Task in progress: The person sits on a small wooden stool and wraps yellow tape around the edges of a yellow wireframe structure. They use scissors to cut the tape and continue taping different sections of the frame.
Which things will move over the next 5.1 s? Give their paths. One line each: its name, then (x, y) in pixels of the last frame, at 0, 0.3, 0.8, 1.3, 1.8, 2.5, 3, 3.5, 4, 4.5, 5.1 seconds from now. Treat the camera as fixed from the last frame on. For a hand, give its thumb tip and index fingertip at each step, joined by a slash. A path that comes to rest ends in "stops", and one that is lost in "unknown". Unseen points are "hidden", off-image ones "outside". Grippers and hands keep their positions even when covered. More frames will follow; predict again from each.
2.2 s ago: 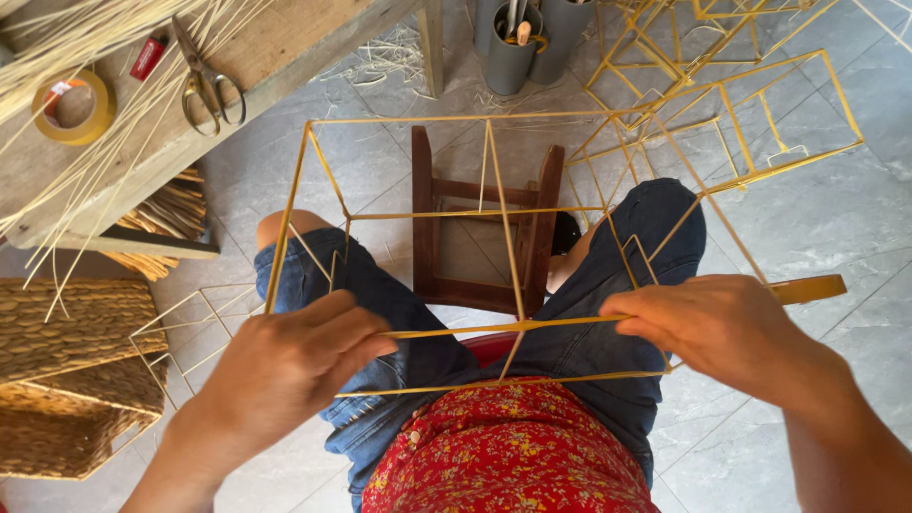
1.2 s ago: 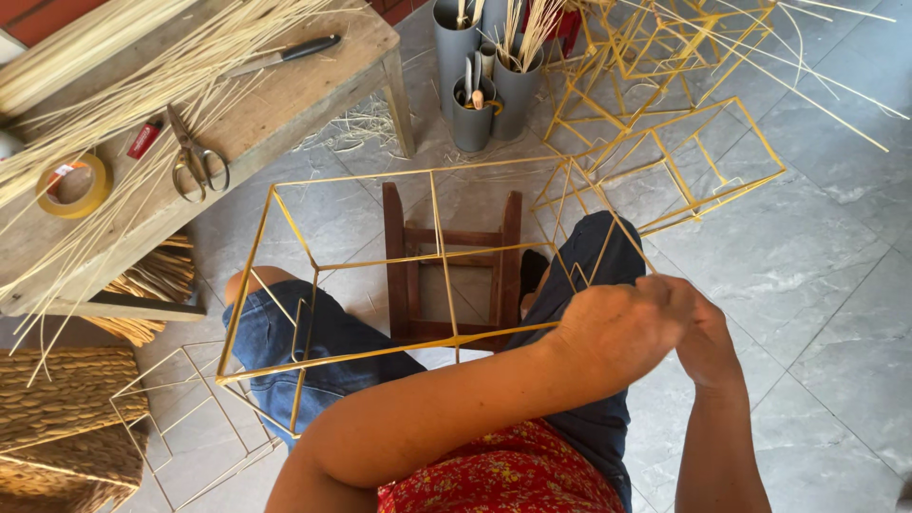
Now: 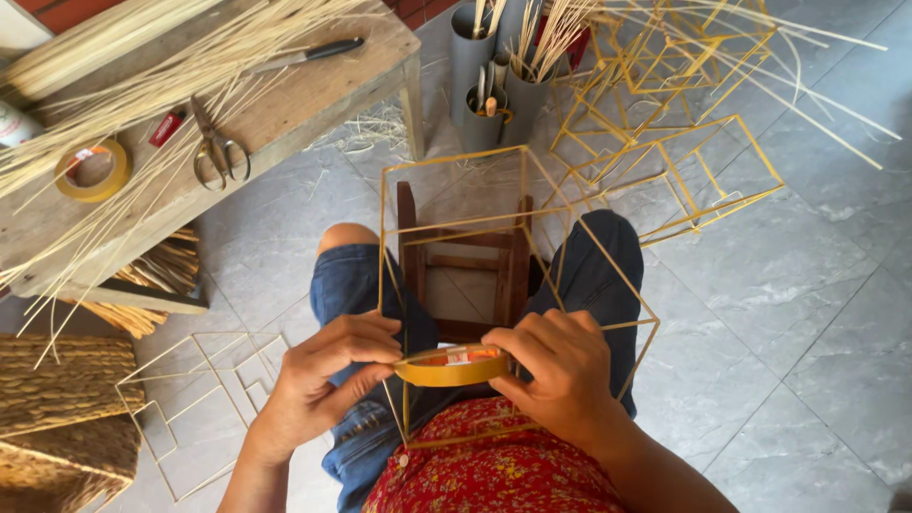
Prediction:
yellow-taped wire box frame: (506, 292) (495, 282) (474, 279) (486, 287) (491, 283) (478, 287) (486, 283) (484, 289) (459, 294) (488, 319) (489, 278)
yellow tape roll: (453, 365) (454, 361) (599, 362) (732, 320) (680, 298) (622, 313) (599, 312) (647, 312) (570, 345) (439, 288) (395, 334)
left hand: (398, 370)/(398, 353) (389, 365)/(384, 344) (390, 369)/(392, 346) (384, 374)/(379, 364) (382, 369)/(380, 352) (488, 354)/(467, 353) (529, 352)/(520, 313) (628, 328)/(616, 310) (556, 416)/(507, 405) (334, 292)/(337, 281) (318, 335)/(321, 309)
right hand: (487, 373)/(491, 338) (478, 373)/(470, 342) (658, 455)/(624, 388) (718, 354)/(752, 341) (670, 318)/(689, 301) (517, 348)/(499, 329) (619, 320)/(626, 252) (639, 319)/(625, 287) (556, 319)/(544, 262) (468, 288)/(480, 268) (432, 355)/(420, 329)

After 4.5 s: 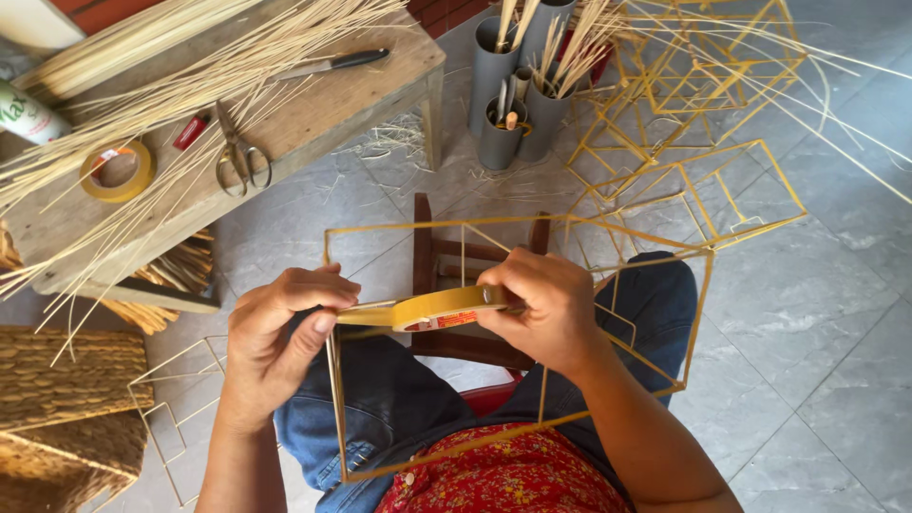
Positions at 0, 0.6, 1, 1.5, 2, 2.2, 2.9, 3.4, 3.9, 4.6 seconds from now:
yellow-taped wire box frame: (499, 342) (506, 298) (489, 296) (485, 312) (484, 315) (481, 314) (487, 306) (486, 307) (491, 309) (473, 304)
yellow tape roll: (449, 308) (404, 356) (526, 383) (784, 335) (753, 304) (738, 299) (724, 309) (701, 299) (709, 302) (717, 304)
left hand: (343, 312)/(346, 301) (325, 352)/(329, 325) (325, 364)/(323, 351) (296, 389)/(301, 376) (284, 394)/(290, 385) (284, 392)/(291, 384) (346, 376)/(343, 361) (482, 349)/(485, 335) (466, 349)/(465, 297) (700, 314)/(675, 295)
right hand: (478, 306)/(491, 288) (440, 376)/(430, 351) (574, 472)/(559, 408) (762, 370)/(802, 361) (729, 319)/(763, 319) (715, 312)/(741, 306) (633, 313)/(622, 295) (522, 336)/(524, 321) (646, 320)/(650, 283) (699, 314)/(725, 288)

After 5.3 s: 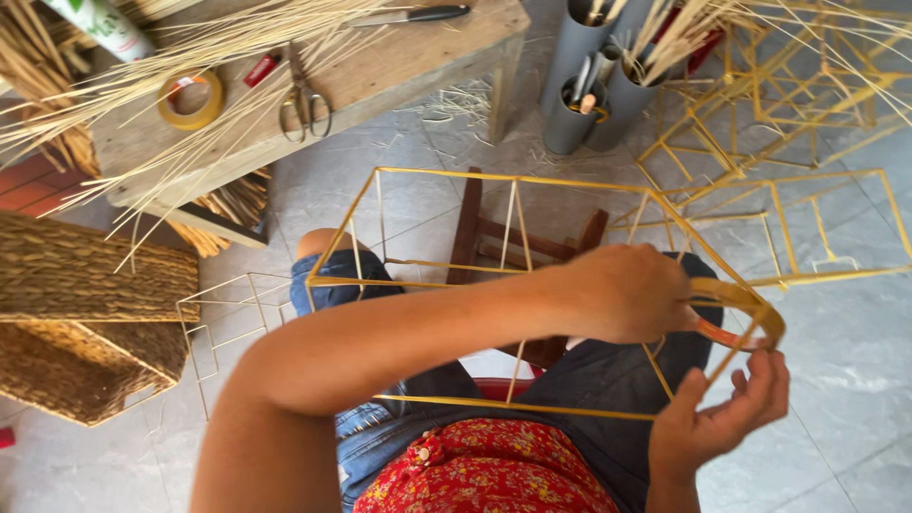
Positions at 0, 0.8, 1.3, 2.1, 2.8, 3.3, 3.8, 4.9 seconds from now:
yellow-taped wire box frame: (520, 292) (533, 299) (548, 302) (548, 289) (548, 289) (548, 289) (548, 289) (522, 278)
yellow tape roll: (730, 313) (759, 285) (759, 285) (759, 285) (709, 280) (796, 286) (860, 305) (593, 76)
metal scissors: (301, 94) (310, 99) (305, 96) (740, 388) (730, 400) (697, 398) (728, 387) (854, 250)
left hand: (698, 322)/(669, 318) (323, 136)/(274, 123) (296, 123)/(294, 142) (650, 414)/(629, 387) (764, 290)/(711, 262) (766, 307)/(770, 295) (778, 317)/(813, 309) (590, 131)/(586, 99)
right hand: (695, 367)/(748, 355) (710, 374)/(754, 354) (730, 385)/(784, 361) (652, 415)/(647, 344) (692, 419)/(685, 393) (663, 406)/(670, 375) (692, 397)/(698, 372) (753, 265)/(774, 272)

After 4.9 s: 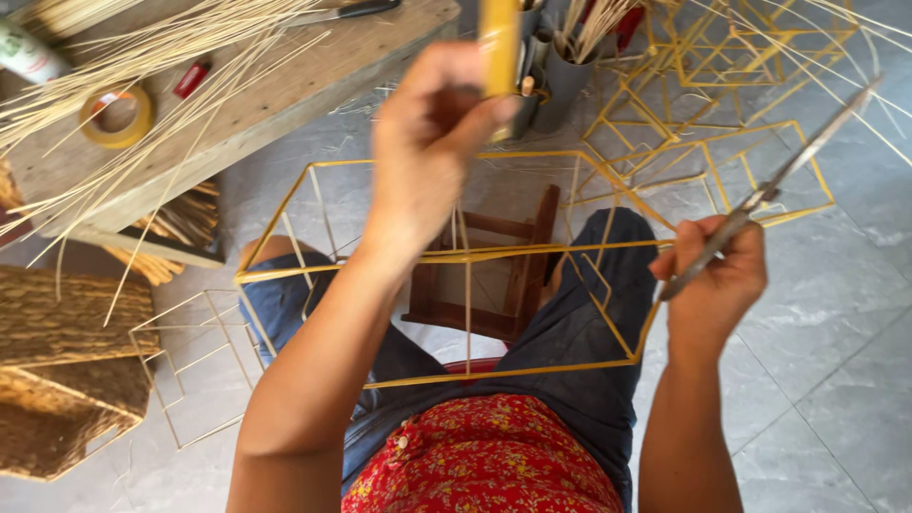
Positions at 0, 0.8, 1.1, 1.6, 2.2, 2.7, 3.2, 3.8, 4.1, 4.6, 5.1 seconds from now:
yellow-taped wire box frame: (463, 264) (465, 266) (463, 267) (501, 173) (498, 191) (529, 226) (522, 252) (498, 258) (493, 245) (483, 235) (483, 235)
yellow tape roll: (499, 57) (307, 156) (307, 181) (286, 209) (224, 153) (402, 197) (394, 248) (366, 268) (359, 269) (445, 313) (521, 287)
metal scissors: (762, 197) (749, 205) (750, 211) (802, 90) (581, 286) (619, 261) (609, 235) (661, 249) (633, 215) (720, 276) (663, 324)
left hand: (505, 111)/(494, 79) (343, 219)/(322, 196) (343, 248)/(323, 228) (329, 265)/(304, 247) (282, 209)/(251, 199) (410, 231)/(401, 214) (404, 279)/(400, 263) (384, 295)/(375, 283) (381, 299)/(370, 288) (422, 387)/(432, 344) (423, 254)/(433, 233)
right hand: (681, 224)/(700, 228) (695, 239)/(705, 241) (690, 240)/(683, 226) (710, 156)/(717, 103) (629, 269)/(600, 259) (673, 220)/(660, 229) (645, 199)/(624, 197) (587, 243)/(597, 198) (573, 222)/(573, 181) (630, 284)/(615, 227) (573, 323)/(557, 271)

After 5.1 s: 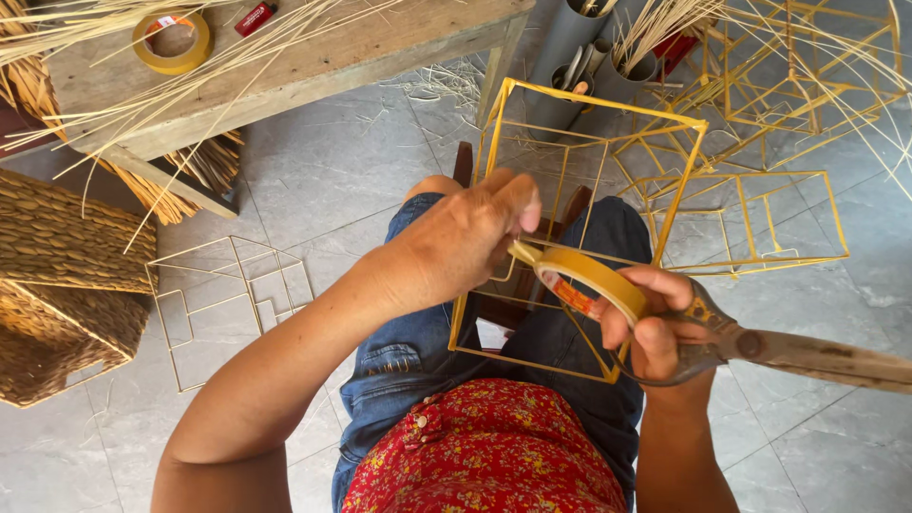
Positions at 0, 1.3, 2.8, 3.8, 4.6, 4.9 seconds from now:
yellow-taped wire box frame: (573, 231) (581, 245) (568, 244) (548, 238) stops
yellow tape roll: (591, 289) (717, 307) (671, 292) (688, 286) (731, 272) (799, 129)
metal scissors: (741, 345) (851, 339) (793, 320) (616, 389) (625, 354) (699, 336)
left hand: (498, 241)/(520, 221) (519, 242)/(526, 238) (619, 284)/(612, 261) (644, 280)/(658, 272) (676, 276)/(688, 272) (738, 191)/(753, 175)
right hand: (647, 331)/(629, 279) (752, 315)/(766, 286) (713, 301)/(721, 274) (584, 397)/(577, 396) (615, 347)/(597, 387) (647, 328)/(631, 332)

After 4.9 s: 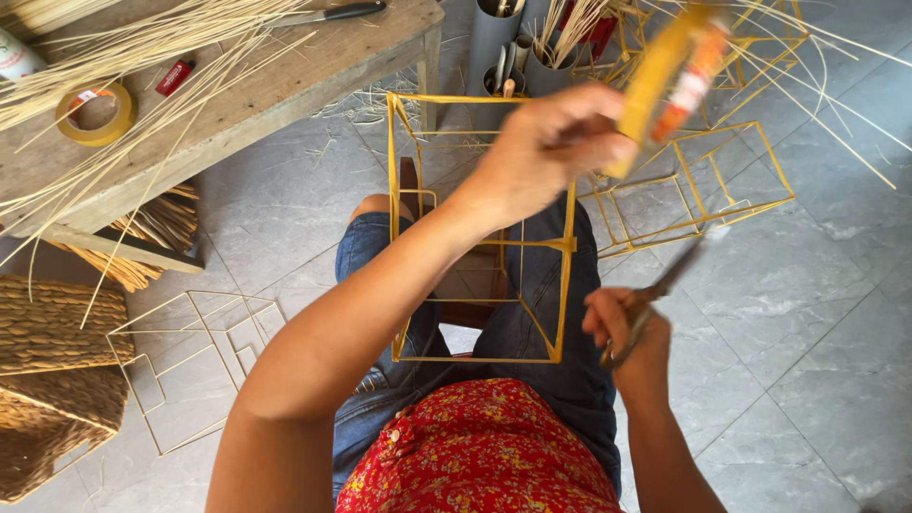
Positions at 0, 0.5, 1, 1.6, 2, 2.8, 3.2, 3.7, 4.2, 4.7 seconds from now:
yellow-taped wire box frame: (482, 228) (474, 236) (499, 229) (498, 166) (480, 156) (462, 144) (455, 134) (475, 128) (482, 134) (488, 142)
yellow tape roll: (670, 86) (310, 190) (326, 246) (344, 260) (360, 266) (515, 337) (487, 294) (503, 277) (695, 263) (649, 225)
metal scissors: (648, 296) (609, 232) (596, 358) (687, 205) (677, 201) (668, 361) (644, 323) (661, 273) (815, 305) (740, 250)
left hand: (633, 153)/(642, 135) (334, 251)/(329, 234) (343, 293)/(344, 286) (359, 302)/(356, 298) (362, 323)/(362, 303) (407, 328)/(400, 290) (388, 273)/(367, 250) (428, 272)/(414, 249) (413, 268)/(400, 252) (414, 269)/(413, 233)
right hand: (599, 298)/(588, 305) (557, 234)/(549, 253) (554, 333)/(558, 300) (608, 233)/(596, 203) (614, 214)/(598, 192) (586, 360)/(551, 316) (546, 314)/(530, 288) (564, 282)/(549, 264) (717, 296)/(718, 245) (664, 248)/(668, 218)

